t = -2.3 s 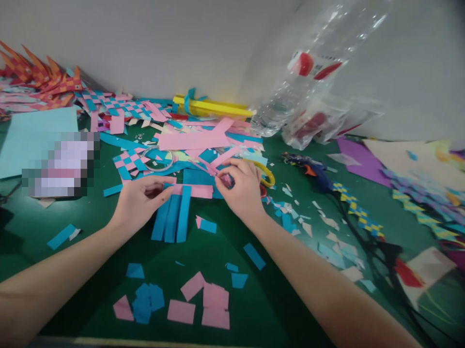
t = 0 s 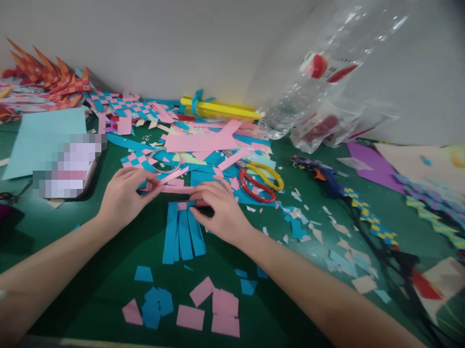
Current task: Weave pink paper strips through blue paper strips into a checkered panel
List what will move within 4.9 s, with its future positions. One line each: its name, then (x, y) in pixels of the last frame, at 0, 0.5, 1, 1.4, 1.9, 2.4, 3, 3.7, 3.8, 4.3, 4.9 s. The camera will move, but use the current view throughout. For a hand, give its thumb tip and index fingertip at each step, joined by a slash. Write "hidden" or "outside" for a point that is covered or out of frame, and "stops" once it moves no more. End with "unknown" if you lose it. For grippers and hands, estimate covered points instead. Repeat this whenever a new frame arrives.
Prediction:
blue and pink woven paper panel: (183, 229) (185, 227) (187, 217) (187, 212) (188, 217) (186, 215) (187, 216) (185, 218) (185, 218) (184, 217) (184, 223)
pink paper strip: (170, 177) (169, 179) (159, 167) (149, 158) (173, 200) (167, 191) (165, 196) (173, 205) (174, 204) (173, 209) (181, 215)
long pink paper strip: (172, 189) (163, 206) (155, 216) stops
left hand: (162, 185)/(156, 187) (164, 186)/(156, 184) (153, 175)/(145, 175) (150, 170)/(141, 171) (163, 182)/(164, 183) (155, 175)/(161, 179) (147, 169)/(157, 182) (182, 211)/(182, 193) (181, 213)/(182, 190) (173, 216)/(175, 200) (179, 217)/(186, 209)
right hand: (192, 206)/(189, 205) (195, 202)/(193, 202) (204, 195)/(203, 197) (209, 193)/(209, 194) (207, 197)/(207, 198) (206, 197)/(207, 197) (206, 195)/(206, 196) (201, 190)/(200, 193) (200, 189)/(199, 191) (200, 189)/(196, 189) (196, 191)/(195, 194)

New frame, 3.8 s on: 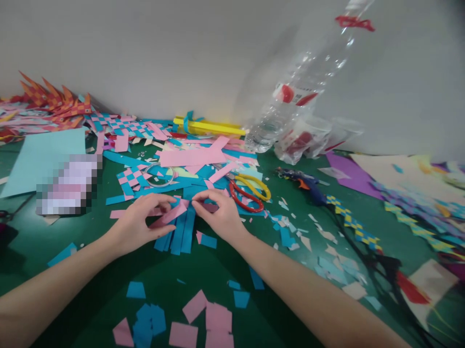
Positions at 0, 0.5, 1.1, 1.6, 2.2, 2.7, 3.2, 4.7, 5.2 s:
blue and pink woven paper panel: (179, 230) (179, 229) (178, 235) (181, 235) (182, 241) (184, 244) stops
pink paper strip: (168, 217) (167, 222) (174, 228) (180, 235) (176, 224) (183, 224) (186, 217) (184, 218) (188, 236)
left hand: (174, 225)/(176, 204) (167, 228)/(170, 213) (172, 230)/(179, 221) (178, 239)/(183, 230) (172, 233)/(175, 216) (168, 234)/(168, 225) (173, 230)/(173, 223) (173, 233)/(169, 229) (174, 240)/(173, 233)
right hand: (193, 202)/(192, 204) (192, 202)/(189, 202) (189, 204)/(188, 206) (188, 206)/(188, 202) (182, 226)/(173, 208) (173, 247)/(169, 211) (172, 242)/(168, 212) (180, 239)/(180, 237) (180, 219)/(189, 231)

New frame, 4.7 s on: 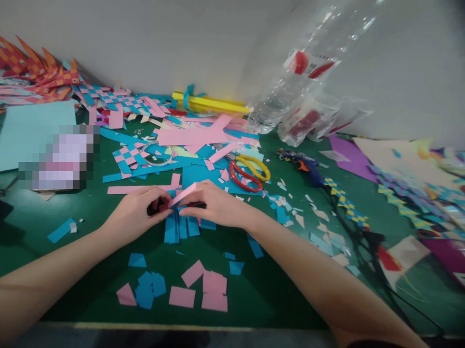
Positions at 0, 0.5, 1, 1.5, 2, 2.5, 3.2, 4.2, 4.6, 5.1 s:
blue and pink woven paper panel: (181, 220) (182, 221) (182, 219) (181, 214) (181, 213) (184, 214) (187, 217) (192, 220) (193, 224) (183, 216)
pink paper strip: (182, 195) (186, 213) (187, 209) (183, 206) (184, 205) (188, 204) (194, 204) (192, 207) (192, 208) (187, 204)
left hand: (171, 209)/(167, 206) (172, 216)/(171, 210) (173, 212)/(174, 212) (172, 211)/(173, 199) (164, 216)/(163, 198) (172, 211)/(167, 203) (176, 210)/(182, 193) (177, 219)/(180, 209) (183, 243)/(187, 228) (175, 220)/(175, 216)
right hand: (178, 215)/(179, 213) (178, 195)/(187, 208) (186, 182)/(186, 206) (188, 200)/(186, 192) (188, 201)/(191, 188) (189, 196)/(192, 194) (197, 183)/(199, 194) (190, 195)/(189, 197) (183, 214)/(182, 201) (191, 203)/(190, 198)

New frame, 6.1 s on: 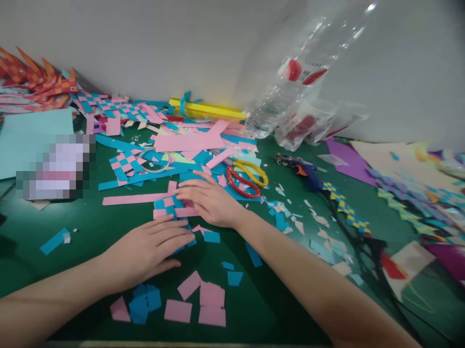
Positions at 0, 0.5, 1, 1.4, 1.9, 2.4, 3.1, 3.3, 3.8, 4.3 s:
blue and pink woven paper panel: (173, 216) (173, 223) (176, 224) (180, 222) (182, 224) (178, 230) stops
pink paper strip: (179, 213) (182, 217) (186, 220) (188, 216) (186, 215) (181, 222) (182, 221) (183, 220) (182, 220) (184, 215)
left hand: (180, 256)/(194, 240) (168, 232)/(176, 210) (172, 240)/(176, 211) (176, 240)/(176, 213) (171, 222)/(174, 196) (173, 227)/(176, 199) (173, 227)/(179, 203) (175, 237)/(185, 206) (174, 232)/(184, 201) (172, 230)/(181, 194)
right hand: (192, 202)/(176, 200) (183, 222)/(177, 203) (198, 195)/(192, 202) (193, 197)/(192, 196) (194, 204)/(195, 198) (189, 209)/(189, 202) (190, 230)/(194, 214) (190, 231)/(194, 216) (192, 223)/(196, 218) (194, 219)/(196, 214)

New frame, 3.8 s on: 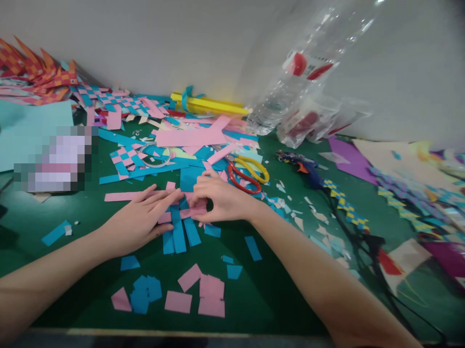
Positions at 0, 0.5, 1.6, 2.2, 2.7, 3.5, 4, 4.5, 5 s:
left hand: (175, 225)/(185, 195) (173, 223)/(182, 188) (169, 215)/(184, 195) (169, 216)/(169, 199) (168, 213)/(164, 211) (167, 212)/(166, 203) (167, 213)/(168, 210) (168, 218)/(175, 195) (168, 216)/(176, 195)
right hand: (193, 217)/(196, 212) (194, 213)/(197, 208) (192, 214)/(197, 206) (190, 215)/(197, 207) (186, 215)/(187, 200) (182, 217)/(182, 198) (183, 218)/(180, 199) stops

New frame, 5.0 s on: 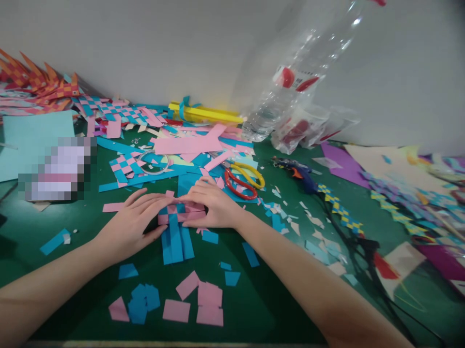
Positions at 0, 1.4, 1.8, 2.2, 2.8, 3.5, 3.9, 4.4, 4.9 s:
long pink paper strip: (116, 207) (108, 213) (110, 212) (163, 195) (157, 190) (151, 199) (156, 204) (163, 199) (169, 202)
left hand: (166, 223)/(174, 202) (168, 221)/(166, 214) (166, 220)/(171, 208) (158, 209)/(162, 196) (156, 207)/(160, 192) (156, 208)/(159, 190) (154, 204)/(156, 203) (167, 221)/(166, 201) (172, 233)/(174, 212)
right hand: (182, 228)/(177, 203) (181, 226)/(180, 205) (179, 232)/(176, 214) (179, 238)/(180, 224) (176, 238)/(170, 212) (176, 232)/(165, 202) (179, 226)/(175, 215) (178, 223)/(180, 210) (178, 225)/(177, 207)

